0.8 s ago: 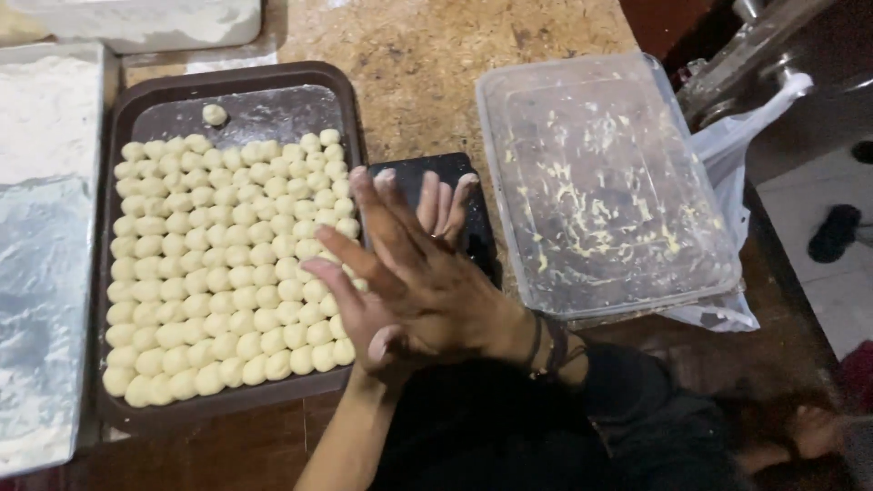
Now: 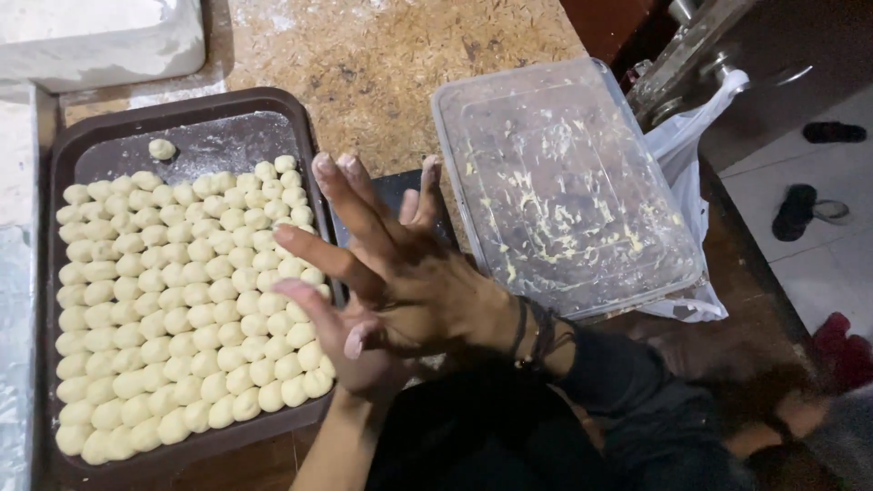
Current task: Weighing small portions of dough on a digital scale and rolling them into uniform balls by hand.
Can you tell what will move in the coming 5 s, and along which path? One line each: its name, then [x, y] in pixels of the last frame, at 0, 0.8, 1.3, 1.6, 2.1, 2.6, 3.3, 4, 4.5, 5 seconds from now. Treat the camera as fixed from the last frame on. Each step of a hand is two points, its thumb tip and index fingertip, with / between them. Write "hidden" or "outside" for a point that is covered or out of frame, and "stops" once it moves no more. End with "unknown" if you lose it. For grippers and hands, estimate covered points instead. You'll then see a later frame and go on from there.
small dough ball: hidden [253, 391] [132, 182] [146, 191] [146, 191] [146, 191] [146, 191] hidden hidden hidden
left hand: [257, 288]/[358, 188] [61, 372]/[120, 267] outside outside outside outside outside outside outside [216, 382]/[130, 316]
right hand: [354, 405]/[258, 310] [251, 383]/[210, 371] [101, 142]/[124, 158] [128, 163]/[143, 167] [139, 138]/[110, 139] [163, 154]/[152, 155] [178, 178]/[161, 197] [166, 168]/[161, 184] [154, 123]/[151, 113] [466, 206]/[447, 167]

